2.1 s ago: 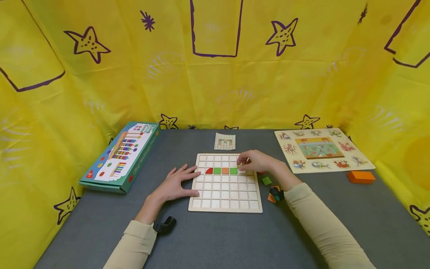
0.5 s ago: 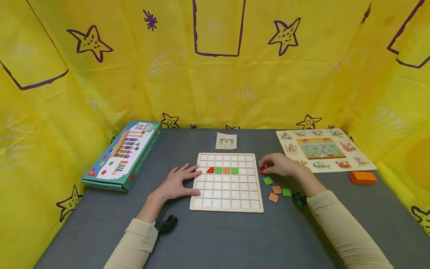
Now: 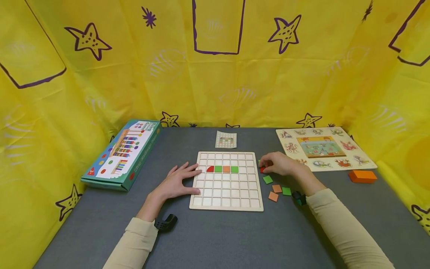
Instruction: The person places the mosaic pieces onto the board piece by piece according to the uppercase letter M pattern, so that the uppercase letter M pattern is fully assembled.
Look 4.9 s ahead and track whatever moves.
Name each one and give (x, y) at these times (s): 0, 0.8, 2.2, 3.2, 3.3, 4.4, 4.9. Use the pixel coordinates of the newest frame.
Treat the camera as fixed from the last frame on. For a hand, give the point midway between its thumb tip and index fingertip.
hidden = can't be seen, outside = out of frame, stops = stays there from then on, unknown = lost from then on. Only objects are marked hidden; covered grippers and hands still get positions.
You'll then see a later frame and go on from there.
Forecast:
red quarter-circle tile: (263, 169) (267, 166) (259, 163) (248, 161) (248, 161) (242, 167) (243, 169)
right hand: (260, 171) (264, 172) (255, 164) (244, 163) (244, 163) (238, 169) (238, 169)

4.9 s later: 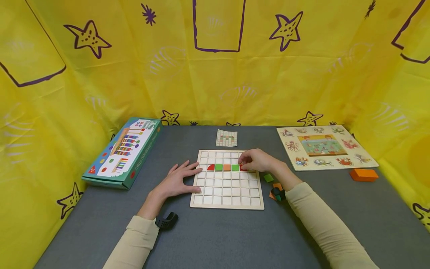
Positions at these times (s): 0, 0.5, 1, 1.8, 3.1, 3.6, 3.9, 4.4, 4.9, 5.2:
green square tile: (269, 178) (269, 178) (269, 178) (269, 178) (268, 178) (267, 177) (263, 175) (249, 171) (236, 171) (228, 172)
right hand: (238, 168) (240, 168) (244, 165) (259, 170) (266, 178) (265, 176) (260, 174) (247, 170) (234, 170) (226, 170)

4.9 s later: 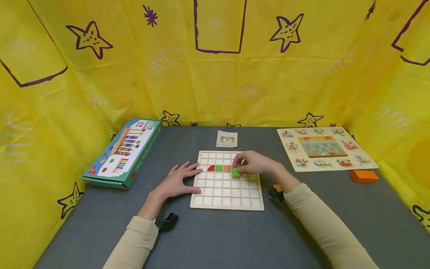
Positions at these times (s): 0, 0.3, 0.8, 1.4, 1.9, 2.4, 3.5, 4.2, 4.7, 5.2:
green square tile: (236, 172) (228, 172) (219, 172) (210, 174) stops
right hand: (234, 171) (226, 170) (216, 170) (208, 172) (207, 174) (209, 171) (238, 173) (263, 179) (270, 186) (273, 190)

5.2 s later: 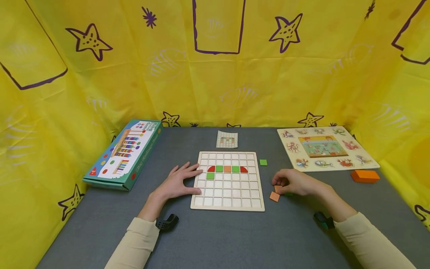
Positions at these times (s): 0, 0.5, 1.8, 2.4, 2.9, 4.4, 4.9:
orange square tile: (278, 189) (278, 187) (255, 174) (239, 171) (223, 175) (210, 183) (210, 183)
right hand: (274, 190) (274, 190) (252, 174) (235, 170) (218, 175) (206, 182) (211, 178)

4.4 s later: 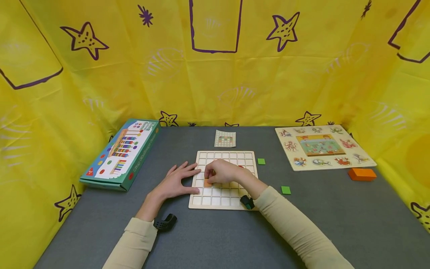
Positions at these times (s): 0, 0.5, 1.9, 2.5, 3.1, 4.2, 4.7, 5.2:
green square tile: (261, 161) (261, 161) (261, 161) (261, 161) (261, 161) (261, 162) (259, 163) (247, 164)
right hand: (204, 182) (209, 177) (249, 171) (261, 169) (261, 161) (258, 164) (256, 161) (243, 161)

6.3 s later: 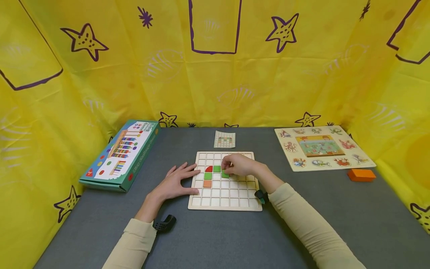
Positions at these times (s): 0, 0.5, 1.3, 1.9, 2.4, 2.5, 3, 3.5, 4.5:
right hand: (221, 173) (222, 175) (236, 172) (254, 177) (264, 183) (266, 184) (278, 188) (283, 193) (280, 189)

